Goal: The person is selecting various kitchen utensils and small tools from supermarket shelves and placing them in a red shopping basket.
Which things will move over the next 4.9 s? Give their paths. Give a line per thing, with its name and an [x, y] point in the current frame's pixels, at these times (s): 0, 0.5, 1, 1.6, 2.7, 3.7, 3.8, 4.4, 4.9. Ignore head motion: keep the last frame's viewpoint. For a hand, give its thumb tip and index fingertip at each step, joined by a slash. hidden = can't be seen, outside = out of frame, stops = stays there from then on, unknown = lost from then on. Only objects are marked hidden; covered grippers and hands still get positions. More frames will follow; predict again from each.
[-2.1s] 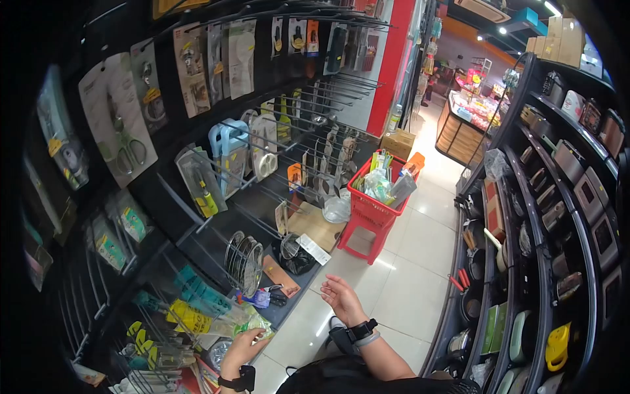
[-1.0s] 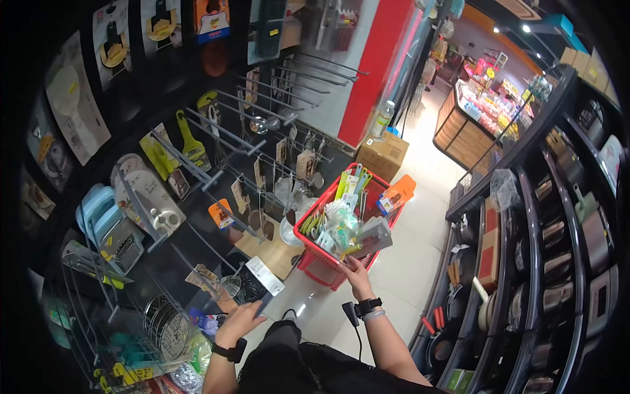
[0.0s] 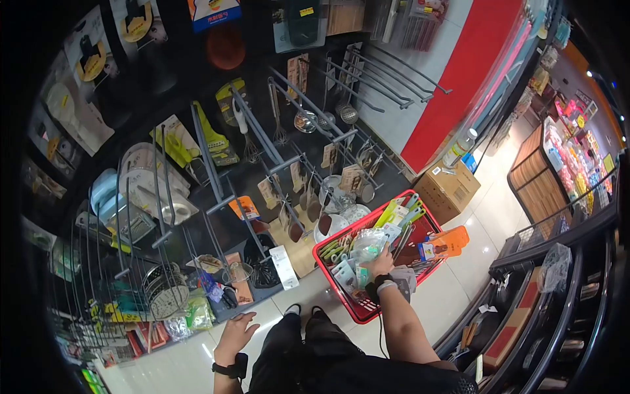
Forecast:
green floss pick packet: [368, 248] [370, 263] [247, 320] [138, 370] hidden [52, 287] stops
green floss pick packet: hidden hidden [261, 294] [141, 347] [118, 324] [122, 319] [119, 322] [80, 340] [70, 328]
green floss pick packet: hidden hidden hidden hidden [112, 311] [118, 306] [118, 314] [98, 330] [107, 328]
left hand: [258, 324]/[254, 312] [263, 330]/[259, 318] [242, 359]/[209, 332] [157, 383]/[140, 372] unknown
right hand: [359, 264]/[384, 245] [376, 253]/[387, 251] [260, 305]/[265, 283] [146, 360]/[142, 343] [120, 330]/[115, 318] [123, 325]/[119, 309] [120, 327]/[116, 312] [97, 331]/[95, 325] [105, 329]/[103, 324]

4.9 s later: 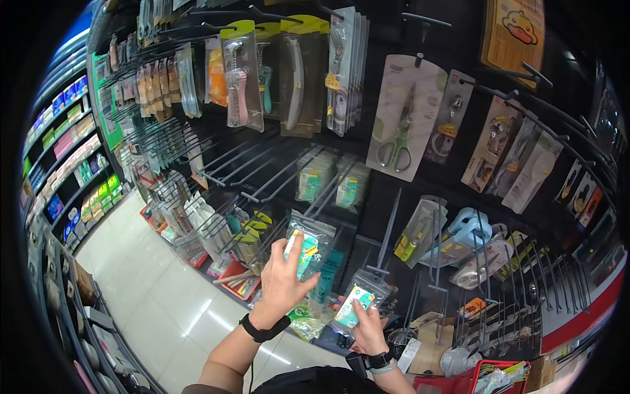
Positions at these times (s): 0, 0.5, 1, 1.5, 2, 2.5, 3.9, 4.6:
green floss pick packet: [306, 247] [296, 253] [301, 251] [341, 204] [343, 195] [343, 195] hidden hidden
green floss pick packet: [358, 302] [358, 302] [359, 303] [370, 306] [372, 308] [309, 274] [339, 210] [339, 195]
left hand: [314, 274]/[300, 231] [305, 281]/[289, 237] [309, 278]/[296, 234] [347, 222]/[333, 188] [347, 245]/[336, 224] [297, 238]/[299, 238] [332, 180]/[332, 186] [338, 280]/[336, 272]
right hand: [355, 300]/[351, 293] [356, 301]/[352, 294] [356, 301]/[354, 294] [369, 304]/[368, 296] [369, 305]/[368, 297] [325, 309]/[330, 289] [403, 362]/[410, 353] outside

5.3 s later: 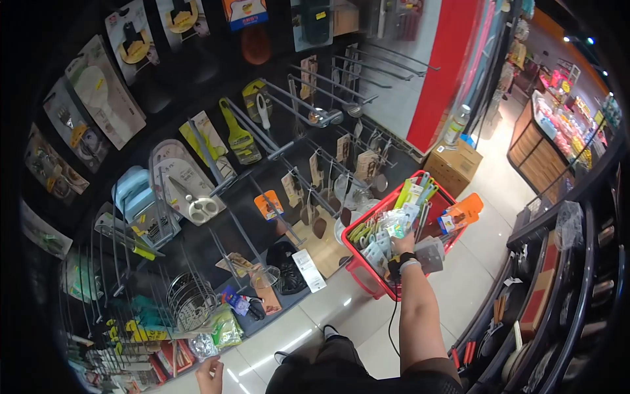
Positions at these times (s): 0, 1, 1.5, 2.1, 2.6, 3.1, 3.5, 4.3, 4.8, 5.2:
green floss pick packet: [395, 224] [407, 214] [365, 238] [153, 350] hidden hidden hidden [71, 309] stops
green floss pick packet: hidden hidden [375, 241] [190, 337] [177, 354] [193, 347] [195, 343] [207, 349] [150, 354] [104, 355]
left hand: [220, 365]/[217, 360] [242, 369]/[240, 362] [248, 338]/[245, 328] [177, 357]/[171, 346] [108, 385]/[107, 379] [93, 377]/[94, 370] [94, 378]/[96, 373] [81, 314]/[84, 308] [142, 368]/[141, 360] [109, 370]/[108, 367]
right hand: [393, 234]/[413, 224] [401, 217]/[411, 214] [372, 242]/[366, 231] [180, 344]/[175, 328] [171, 355]/[166, 347] [183, 346]/[179, 340] [185, 344]/[183, 338] [200, 353]/[198, 347] [142, 357]/[141, 353] [137, 369]/[133, 355]

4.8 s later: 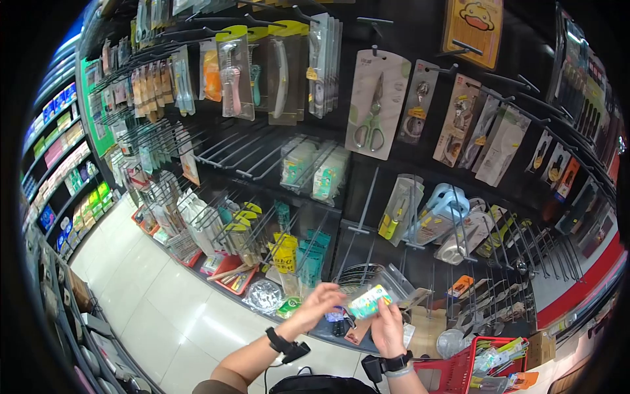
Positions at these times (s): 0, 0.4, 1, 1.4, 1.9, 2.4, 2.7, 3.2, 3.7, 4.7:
green floss pick packet: [375, 298] [309, 244] [291, 223] [290, 226] [295, 218] [329, 187] [325, 180] stops
green floss pick packet: hidden hidden hidden hidden hidden hidden hidden hidden [489, 357] [539, 335]
left hand: [341, 297]/[341, 290] [287, 255]/[284, 251] [275, 232]/[274, 234] [272, 237]/[270, 238] [278, 226]/[275, 227] [308, 190]/[307, 193] [301, 212]/[302, 211] [367, 311]/[368, 309] [384, 359]/[384, 351] [426, 347]/[427, 339]
right hand: [378, 296]/[376, 292] [346, 295]/[345, 281] [380, 317]/[379, 307] [395, 327]/[397, 318] [392, 328]/[396, 319] [432, 350]/[438, 342] [461, 365]/[464, 359] [488, 358]/[489, 358] [493, 356]/[497, 357] [545, 338]/[546, 337]

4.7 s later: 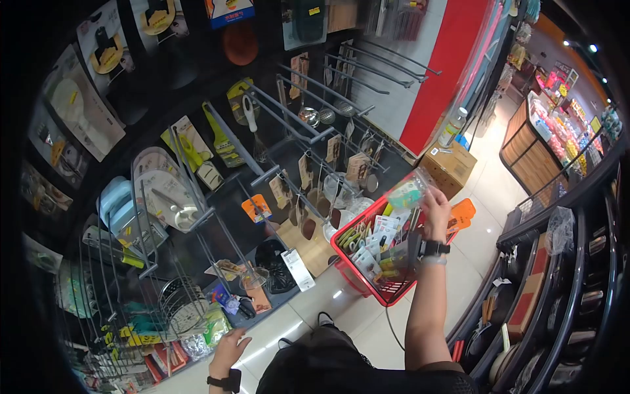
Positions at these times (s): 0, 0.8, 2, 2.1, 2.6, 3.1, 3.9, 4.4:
green floss pick packet: [408, 192] [168, 354] [81, 356] [80, 349] [74, 315] hidden hidden hidden
left hand: [251, 335]/[246, 324] [145, 350]/[150, 351] unknown
right hand: [423, 190]/[422, 185] [192, 335]/[188, 327] [199, 353]/[197, 341] [200, 352]/[198, 344] [227, 345]/[225, 340] [301, 351]/[301, 342] [420, 268]/[427, 266] [435, 259]/[436, 262]

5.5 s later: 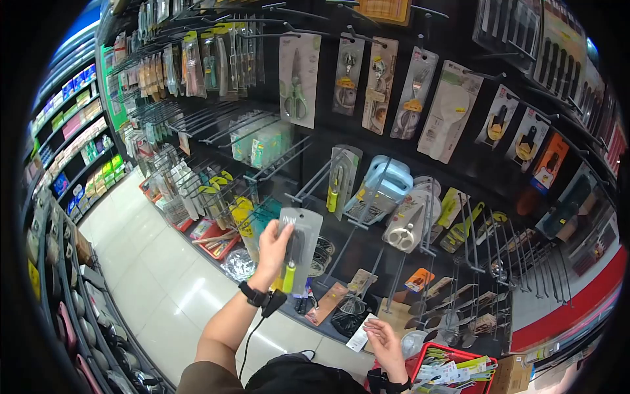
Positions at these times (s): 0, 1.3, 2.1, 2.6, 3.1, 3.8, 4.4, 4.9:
green-handled tool in clear pack: [296, 250] [339, 188] [334, 186] [334, 186] [334, 186] [334, 186] hidden hidden
peeler on white card: hidden outside [461, 393] [421, 329] [303, 238] [307, 208] [355, 187] [348, 201]
left hand: [290, 219]/[290, 223] [320, 174]/[323, 163] [349, 272]/[351, 270] [407, 355]/[427, 318] [311, 251]/[287, 212] [317, 224]/[297, 190] [353, 193]/[326, 161] [344, 238]/[329, 210]
right hand: [368, 332]/[371, 320] outside outside [434, 341]/[427, 339] [386, 324]/[386, 314] [409, 351]/[412, 344] outside outside

